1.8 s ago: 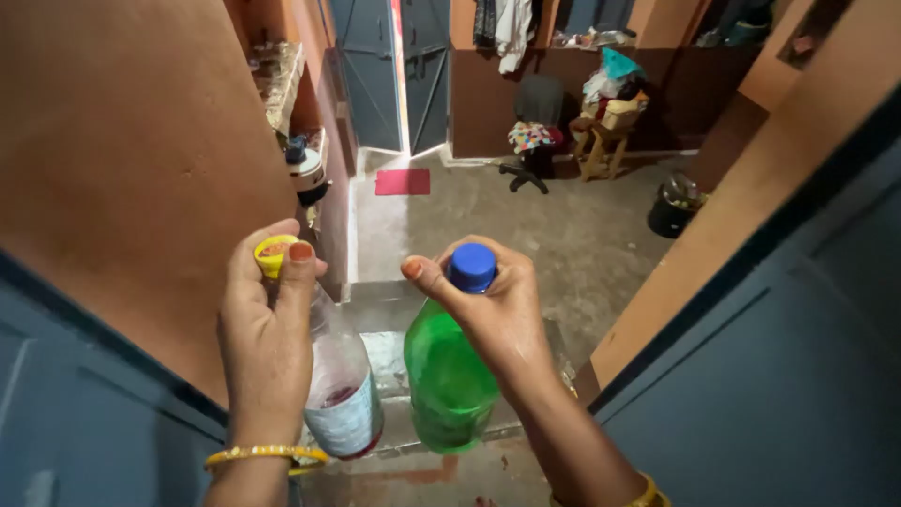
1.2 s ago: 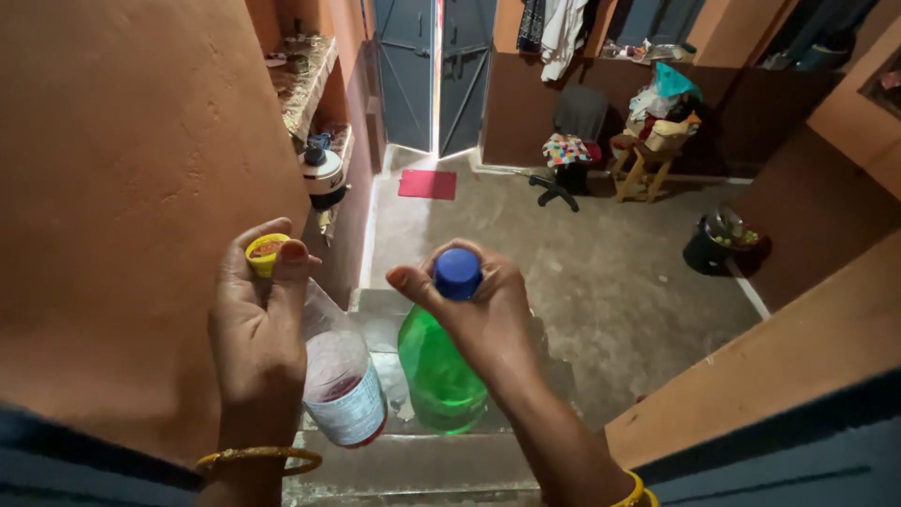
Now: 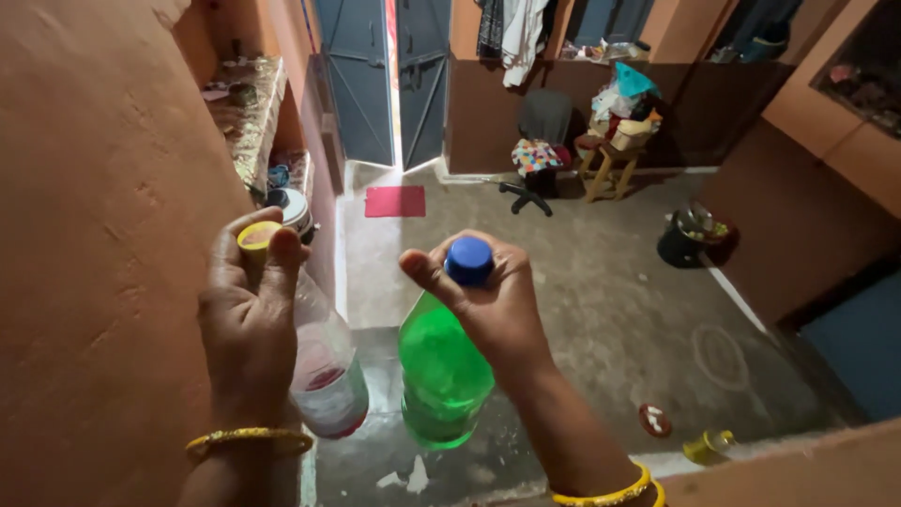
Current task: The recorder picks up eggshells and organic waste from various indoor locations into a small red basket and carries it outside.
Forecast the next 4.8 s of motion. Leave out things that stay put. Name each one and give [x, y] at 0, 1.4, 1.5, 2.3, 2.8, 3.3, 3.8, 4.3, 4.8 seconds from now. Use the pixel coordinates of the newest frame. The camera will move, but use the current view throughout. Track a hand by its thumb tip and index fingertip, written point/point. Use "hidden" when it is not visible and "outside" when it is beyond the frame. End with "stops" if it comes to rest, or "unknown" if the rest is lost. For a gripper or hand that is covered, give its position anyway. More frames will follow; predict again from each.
clear bottle with yellow cap and red syrup: [318, 352] [357, 187] [351, 180] [376, 162] [384, 160] [366, 174] [350, 166] [369, 159] [380, 155]
green Sprite bottle with blue cap: [445, 359] [405, 200] [398, 189] [417, 170] [426, 165] [401, 182] [384, 169] [401, 158] [412, 156]
left hand: [290, 237]/[282, 216] [347, 136]/[343, 131] [341, 129]/[336, 124] [364, 121]/[359, 119] [372, 118]/[367, 117] [356, 139]/[353, 136] [338, 132]/[334, 130] [357, 126]/[352, 124] [370, 124]/[366, 124]
right hand: [409, 264]/[433, 283] [392, 163]/[403, 172] [389, 152]/[399, 162] [402, 141]/[412, 148] [412, 135]/[420, 144] [390, 156]/[396, 163] [373, 143]/[380, 150] [388, 136]/[392, 141] [400, 133]/[406, 138]

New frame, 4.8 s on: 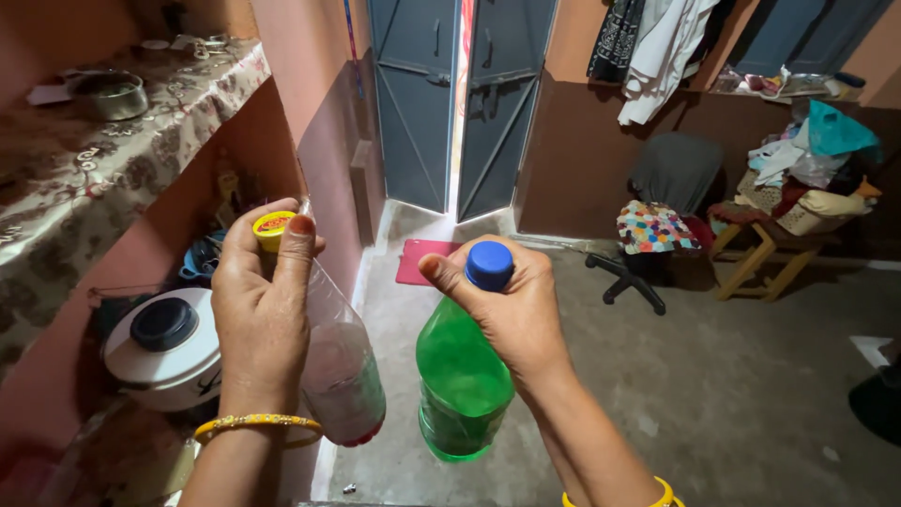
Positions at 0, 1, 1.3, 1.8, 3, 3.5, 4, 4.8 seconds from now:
clear bottle with yellow cap and red syrup: [334, 346] [318, 289] [323, 277] [334, 269] [176, 207] [112, 176] [0, 122] outside
green Sprite bottle with blue cap: [465, 366] [390, 302] [392, 284] [405, 270] [250, 194] [200, 161] [185, 142] [115, 115]
left hand: [302, 221]/[299, 211] [303, 218]/[301, 209] [298, 210]/[294, 200] [309, 200]/[301, 193] [133, 104]/[134, 101] [26, 33]/[27, 40] outside outside
right hand: [428, 263]/[448, 282] [375, 249]/[386, 259] [367, 233]/[382, 246] [374, 222]/[388, 233] [195, 110]/[217, 125] [110, 42]/[136, 59] [75, 14]/[106, 37] outside

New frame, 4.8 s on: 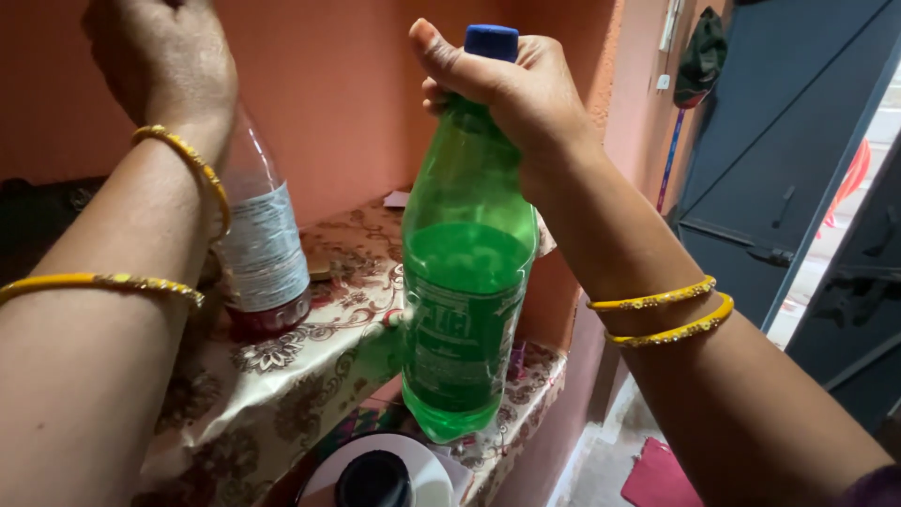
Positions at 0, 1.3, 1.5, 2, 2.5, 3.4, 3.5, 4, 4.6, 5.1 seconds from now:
clear bottle with yellow cap and red syrup: [253, 204] [232, 201] [232, 201] [232, 201] [232, 201] [232, 201] [232, 201] [232, 201] [249, 191] [248, 186]
green Sprite bottle with blue cap: [469, 251] [462, 263] [468, 264] [471, 275] [478, 265] [452, 221] [455, 208] [459, 194] [450, 186] [412, 147]
left hand: outside/[170, 6] [290, 84]/[170, 5] [298, 96]/[155, 5] [489, 226]/[373, 101] [512, 305]/[408, 163] [478, 146]/[394, 108] [477, 131]/[397, 99] [392, 165]/[351, 118] [281, 269]/[211, 178] [287, 257]/[215, 179]
right hand: [424, 37]/[452, 85] [416, 61]/[436, 101] [421, 61]/[444, 102] [424, 72]/[428, 89] [437, 54]/[452, 66] [474, 199]/[476, 133] [455, 264]/[481, 151] [436, 226]/[489, 147] [426, 217]/[484, 138] [385, 146]/[449, 74]

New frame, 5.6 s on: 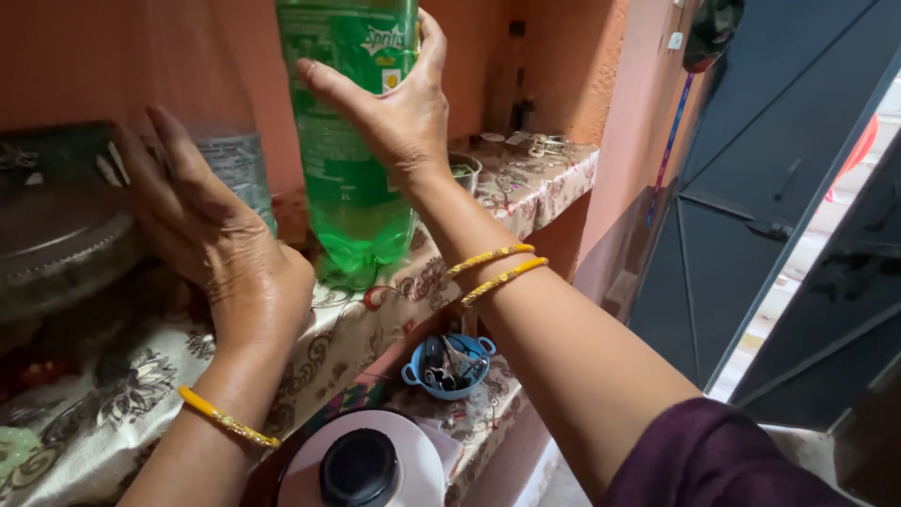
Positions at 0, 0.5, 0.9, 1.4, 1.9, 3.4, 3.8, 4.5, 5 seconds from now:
clear bottle with yellow cap and red syrup: [211, 134] [212, 143] [219, 140] [223, 139] [221, 135] [245, 150] [245, 150] [245, 150] hidden
green Sprite bottle with blue cap: [352, 113] [355, 122] [348, 119] [342, 122] [343, 123] [352, 152] stops
left hand: [251, 225]/[166, 141] [302, 219]/[154, 140] [308, 220]/[158, 142] [298, 217]/[156, 134] [293, 236]/[154, 127] [297, 222]/[212, 143] [329, 221]/[259, 124] [495, 323]/[440, 261] [561, 376]/[527, 319]
right hand: [310, 72]/[410, 9] [322, 236]/[424, 121] [312, 224]/[412, 121] [308, 220]/[404, 118] [313, 235]/[407, 122] [328, 207]/[422, 132] [366, 186]/[427, 141] [509, 284]/[538, 245] [604, 355]/[618, 325]

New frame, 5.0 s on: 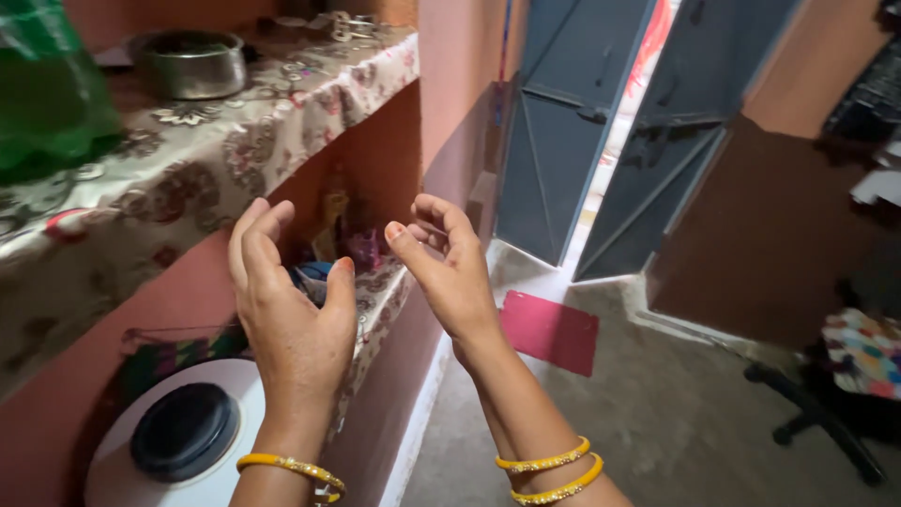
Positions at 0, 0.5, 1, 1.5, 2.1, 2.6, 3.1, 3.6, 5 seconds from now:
left hand: [343, 261]/[281, 204] [418, 277]/[399, 231] [526, 328]/[521, 288] [755, 449]/[760, 397] outside unknown
right hand: [393, 232]/[414, 201] [470, 261]/[484, 241] [582, 339]/[600, 315] [856, 490]/[861, 457] outside unknown

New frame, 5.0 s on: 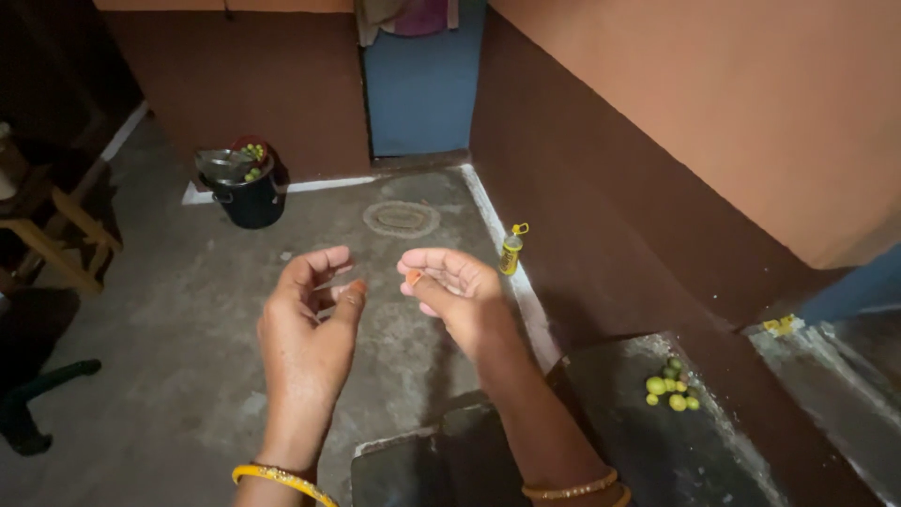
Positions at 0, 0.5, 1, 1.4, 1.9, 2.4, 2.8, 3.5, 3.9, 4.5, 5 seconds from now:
left hand: [357, 287]/[343, 257] [287, 232]/[277, 203] [271, 204]/[260, 177] [266, 155]/[257, 135] [266, 172]/[259, 155] [216, 260]/[213, 241] [160, 281]/[157, 260] [202, 232]/[200, 215] [239, 208]/[239, 192] [262, 166]/[264, 153] [284, 156]/[289, 143]
right hand: [413, 277]/[405, 261] [341, 223]/[338, 210] [315, 199]/[315, 188] [304, 151]/[302, 146] [300, 177]/[301, 170] [249, 248]/[253, 239] [196, 275]/[201, 263] [234, 230]/[236, 221] [262, 204]/[266, 201] [274, 167]/[277, 165] [296, 162]/[300, 160]

